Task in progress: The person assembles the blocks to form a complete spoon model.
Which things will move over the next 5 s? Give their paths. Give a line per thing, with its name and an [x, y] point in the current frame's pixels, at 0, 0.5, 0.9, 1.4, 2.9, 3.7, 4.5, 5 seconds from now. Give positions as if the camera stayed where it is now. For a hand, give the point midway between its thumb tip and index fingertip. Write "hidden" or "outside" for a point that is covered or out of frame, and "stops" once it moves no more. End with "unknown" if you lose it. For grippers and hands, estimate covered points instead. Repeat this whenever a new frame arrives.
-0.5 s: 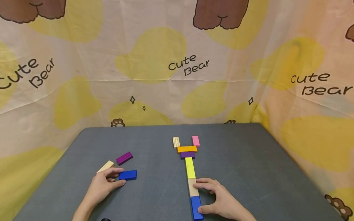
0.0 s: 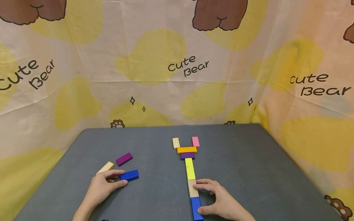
blue block: [129, 176] [129, 173] [130, 170] [136, 168] [182, 141] [185, 143] stops
left hand: [124, 177] [124, 175] [124, 173] [130, 171] [177, 141] stops

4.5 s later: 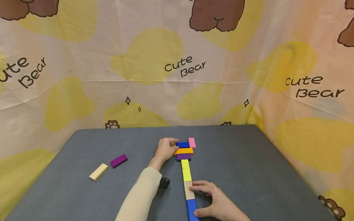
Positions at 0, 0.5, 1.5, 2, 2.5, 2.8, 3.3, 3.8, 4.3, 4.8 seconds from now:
left hand: [176, 144] [174, 143] [172, 143] [155, 143] [140, 150] [122, 158] [106, 166] [108, 165] [112, 164] [112, 165]

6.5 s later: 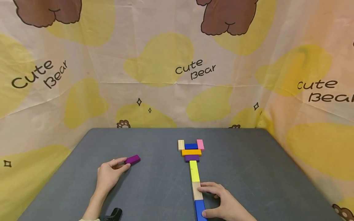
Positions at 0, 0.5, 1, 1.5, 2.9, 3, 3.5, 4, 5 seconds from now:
magenta-purple block: [132, 160] [133, 159] [166, 140] [187, 136] [191, 140] stops
left hand: [126, 162] [127, 160] [160, 142] [182, 137] [185, 139] [185, 140] [185, 141] [184, 139] [118, 163]

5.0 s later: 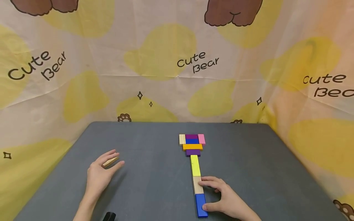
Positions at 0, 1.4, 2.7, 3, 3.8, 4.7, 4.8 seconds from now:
plain light wooden block: [110, 162] [111, 160] [110, 160] [110, 161] [112, 159] [121, 155] [123, 154]
left hand: [119, 158] [103, 165] [103, 165] [103, 165] [106, 162] [113, 159] [115, 157]

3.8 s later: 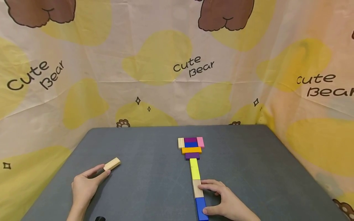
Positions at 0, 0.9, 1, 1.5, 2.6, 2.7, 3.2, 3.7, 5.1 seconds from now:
plain light wooden block: [112, 165] [120, 160] [122, 159] [150, 139] [180, 133] [182, 133] [190, 132] [189, 134] [190, 135]
left hand: [105, 168] [112, 164] [114, 162] [142, 142] [174, 133] [177, 133] [184, 132] stops

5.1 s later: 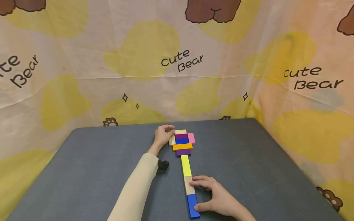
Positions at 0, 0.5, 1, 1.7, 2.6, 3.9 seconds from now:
left hand: [172, 129] [162, 130] [158, 137] [160, 139] [166, 139] unknown
right hand: [189, 194] [189, 194] [190, 190] [201, 142] [195, 138] unknown

